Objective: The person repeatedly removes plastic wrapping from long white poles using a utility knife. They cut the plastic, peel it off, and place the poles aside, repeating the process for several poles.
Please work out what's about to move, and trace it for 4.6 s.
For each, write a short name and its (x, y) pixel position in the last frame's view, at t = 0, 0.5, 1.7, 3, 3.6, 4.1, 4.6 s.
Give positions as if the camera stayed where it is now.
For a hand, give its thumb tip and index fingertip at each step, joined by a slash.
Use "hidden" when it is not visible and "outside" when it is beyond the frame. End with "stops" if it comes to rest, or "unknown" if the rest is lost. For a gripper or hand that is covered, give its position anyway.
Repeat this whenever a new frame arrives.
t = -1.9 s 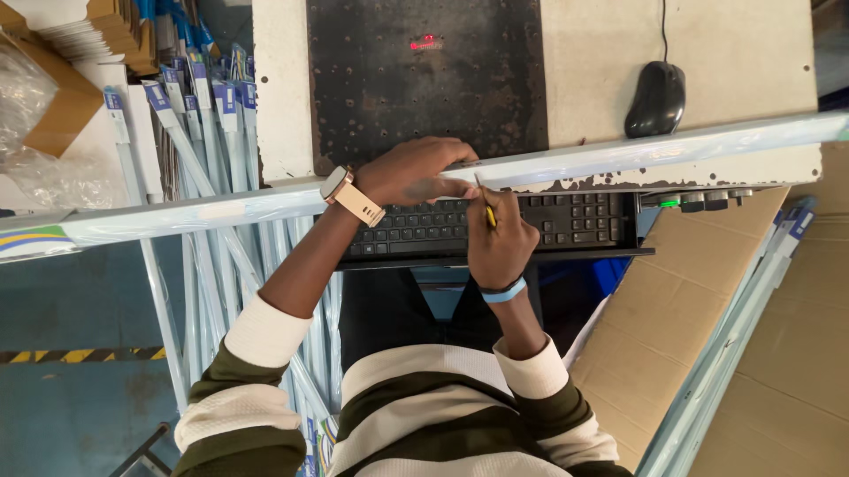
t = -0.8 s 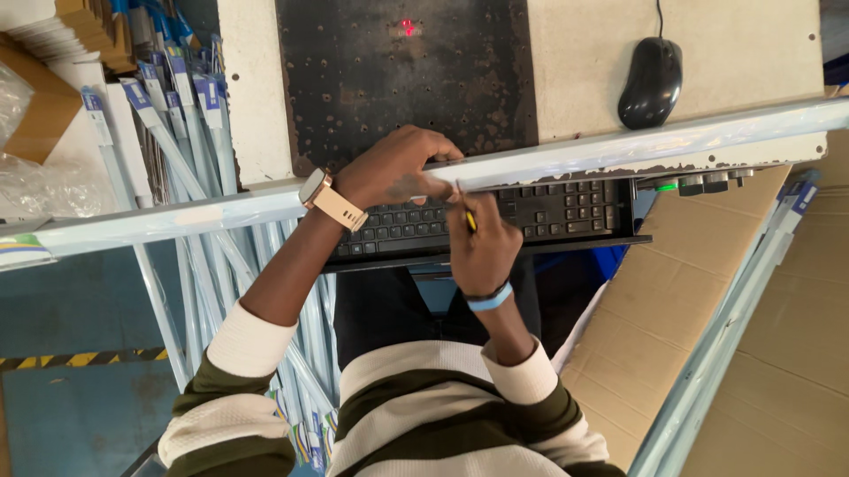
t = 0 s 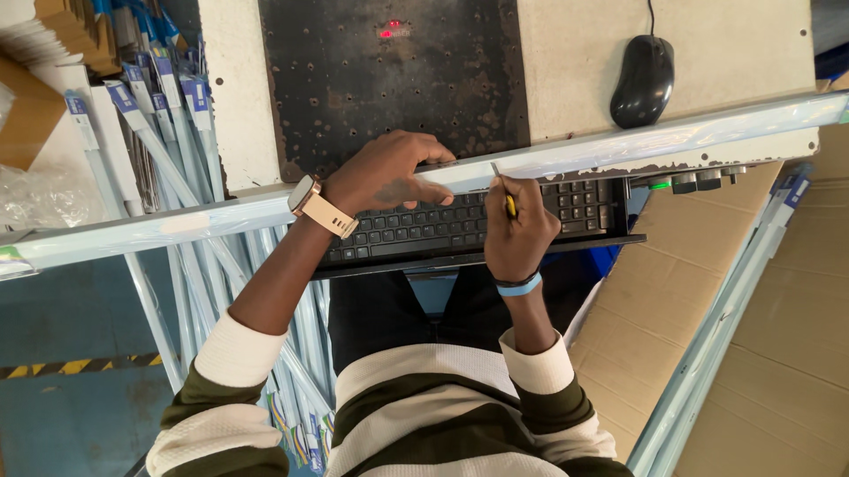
long white plastic-wrapped pole: (431, 180) (430, 181) (427, 180) (431, 179) (441, 178) (449, 182) (440, 181)
yellow utility knife: (508, 199) (506, 215) (530, 165) (520, 183) (528, 146) (530, 153) (531, 159)
left hand: (455, 211)/(444, 167) (451, 209)/(447, 167) (457, 209)/(448, 164) (452, 208)/(447, 163) (453, 189)/(435, 165) (451, 205)/(453, 179) (444, 185)/(450, 178)
right hand: (497, 179)/(501, 181) (494, 196)/(498, 201) (541, 165)/(521, 158) (532, 183)/(517, 173) (513, 138)/(520, 138) (505, 131)/(513, 136) (508, 139)/(511, 138)

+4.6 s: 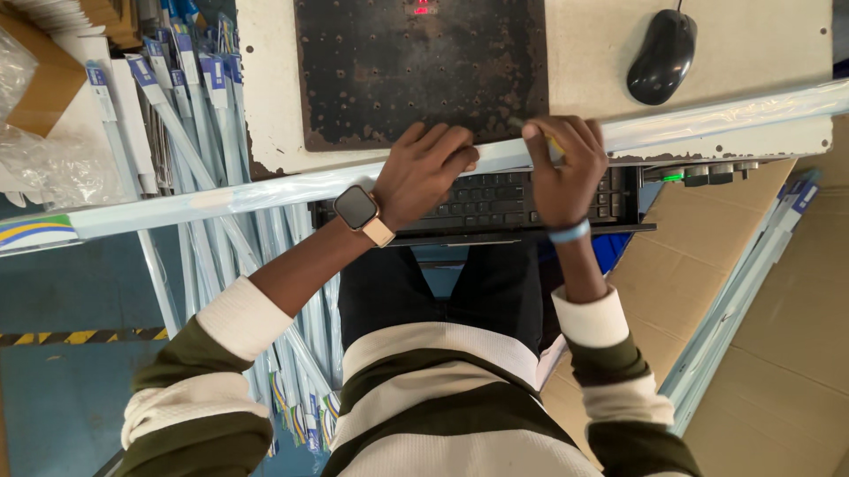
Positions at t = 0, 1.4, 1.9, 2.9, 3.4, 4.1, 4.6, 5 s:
yellow utility knife: (549, 142) (506, 190) (524, 191) (515, 95) (514, 88) (473, 178) (465, 171) (464, 171)
left hand: (461, 164)/(467, 157) (457, 169)/(475, 161) (462, 177)/(471, 171) (461, 160)/(462, 156) (465, 166)/(459, 162) (465, 151)/(454, 151) (475, 157)/(460, 150) (470, 148)/(456, 150)
right hand: (528, 121)/(530, 120) (500, 176)/(502, 167) (514, 171)/(517, 167) (500, 74)/(509, 87) (498, 70)/(510, 84) (472, 179)/(471, 178) (465, 174)/(467, 170) (465, 175)/(466, 172)

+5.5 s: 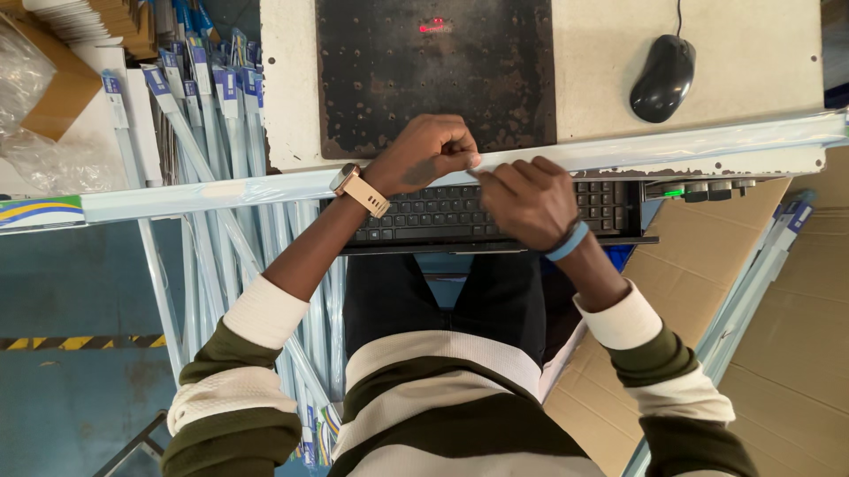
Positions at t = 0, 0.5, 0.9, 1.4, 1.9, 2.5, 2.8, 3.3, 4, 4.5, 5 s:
long white plastic-wrapped pole: (464, 168) (459, 169) (468, 173) (438, 23) (430, 21) (425, 26) (425, 25) (421, 23) (418, 25) (425, 24) (427, 26)
yellow utility knife: (488, 176) (567, 157) (567, 105) (587, 45) (596, 86) stops
left hand: (478, 161)/(466, 163) (443, 91)/(438, 52) (428, 202)/(429, 160) (405, 58)/(403, 13) (431, 53)/(420, 4) (439, 53)/(423, 14) stops
right hand: (485, 184)/(486, 181) (543, 141)/(547, 148) (557, 94)/(565, 92) (567, 26)/(568, 34) (481, 53)/(496, 2) (450, 48)/(465, 10) (448, 47)/(465, 10) (449, 45)/outside (524, 232)/(517, 206) stops

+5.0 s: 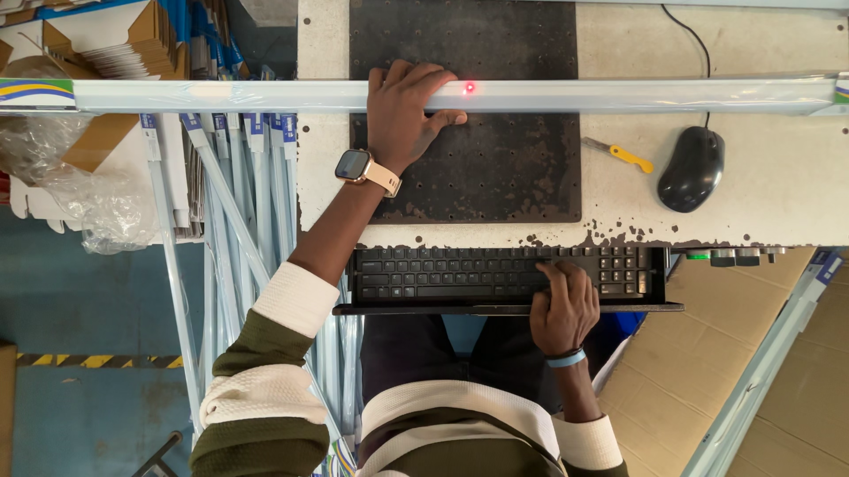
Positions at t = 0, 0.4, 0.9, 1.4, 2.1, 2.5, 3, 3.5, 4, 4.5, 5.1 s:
long white plastic-wrapped pole: (455, 95) (454, 95) (452, 95) (456, 95) (458, 96) (459, 95) (458, 96) (401, 208) (166, 362) (255, 325) (267, 299)
left hand: (469, 121)/(449, 81) (469, 121)/(450, 81) (470, 122)/(450, 80) (470, 120)/(450, 81) (468, 121)/(451, 83) (466, 118)/(449, 79) (463, 120)/(450, 83) (449, 220)/(431, 198) (191, 363)/(185, 380) (271, 339)/(266, 357) (286, 323)/(263, 329)
right hand: (548, 291)/(544, 265) (548, 292)/(543, 266) (549, 290)/(542, 266) (547, 290)/(541, 265) (545, 291)/(537, 265) (544, 289)/(536, 262) (544, 289)/(536, 260) (551, 281)/(544, 244) (570, 254)/(557, 226) (578, 267)/(561, 242) (561, 276)/(548, 246)

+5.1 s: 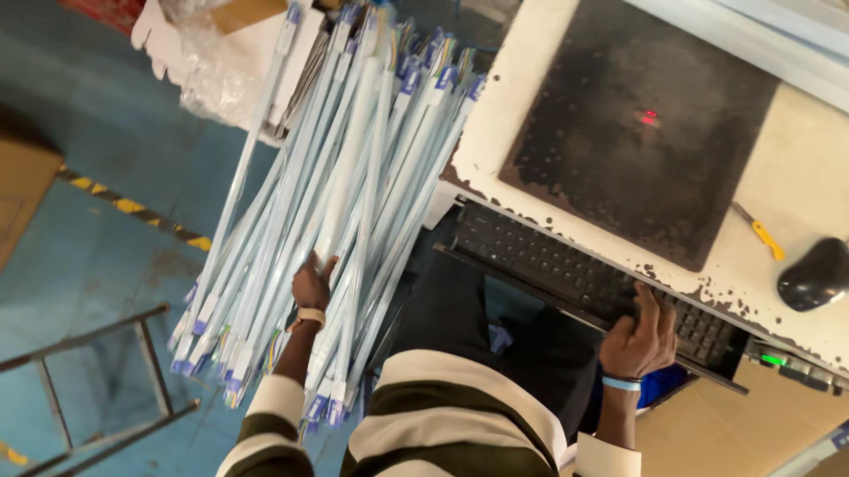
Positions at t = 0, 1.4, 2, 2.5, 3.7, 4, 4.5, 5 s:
long white plastic-wrapped pole: hidden (647, 88) (614, 173) (588, 170) (589, 171) (590, 175) (598, 204) (604, 204)
yellow utility knife: (760, 232) (760, 232) (736, 239) (777, 276) (823, 278) (799, 312) (689, 318) (662, 262)
black wired computer mouse: (815, 274) (815, 274) (815, 274) outside outside outside stops
left hand: (342, 248)/(316, 244) (651, 112)/(690, 74) (580, 181)/(622, 159) (621, 197)/(595, 171) (602, 178)/(598, 156) (604, 188)/(599, 172) (602, 224)/(621, 196) (604, 215)/(613, 197)
right hand: (636, 320)/(638, 286) (710, 235)/(737, 217) (722, 235)/(727, 234) (762, 276)/(757, 273) (840, 259)/(838, 256) (810, 302)/(802, 295) (664, 293)/(666, 286) (633, 236)/(640, 232)

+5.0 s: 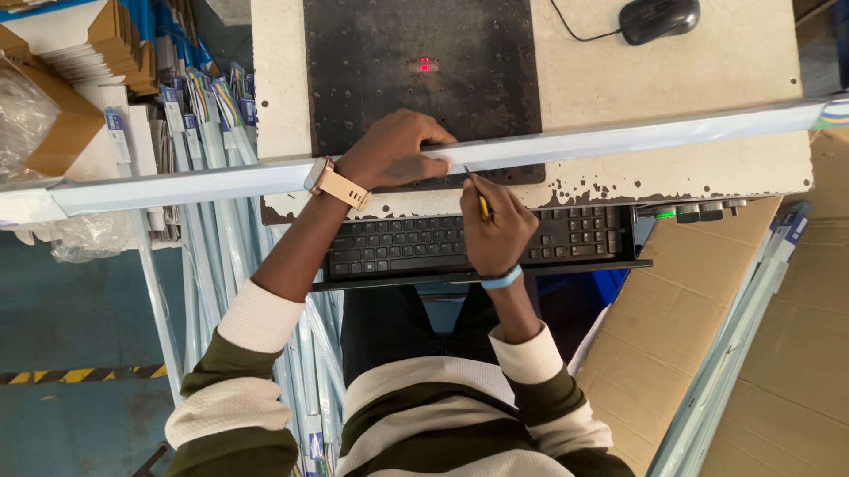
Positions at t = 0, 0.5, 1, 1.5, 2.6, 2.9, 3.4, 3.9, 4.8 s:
yellow utility knife: (480, 200) (476, 190) (473, 188) (470, 196) (506, 180) (506, 177) (506, 183) (513, 171) (486, 152)
left hand: (446, 171)/(451, 147) (451, 170)/(452, 148) (451, 172)/(450, 148) (446, 170)/(451, 152) (439, 162)/(445, 145) stops
right hand: (470, 180)/(474, 172) (465, 171)/(473, 177) (462, 166)/(469, 174) (460, 177)/(468, 188) (496, 161)/(500, 169) (496, 157)/(498, 164) (494, 164)/(504, 177) (500, 162)/(501, 155) (487, 156)/(484, 148)

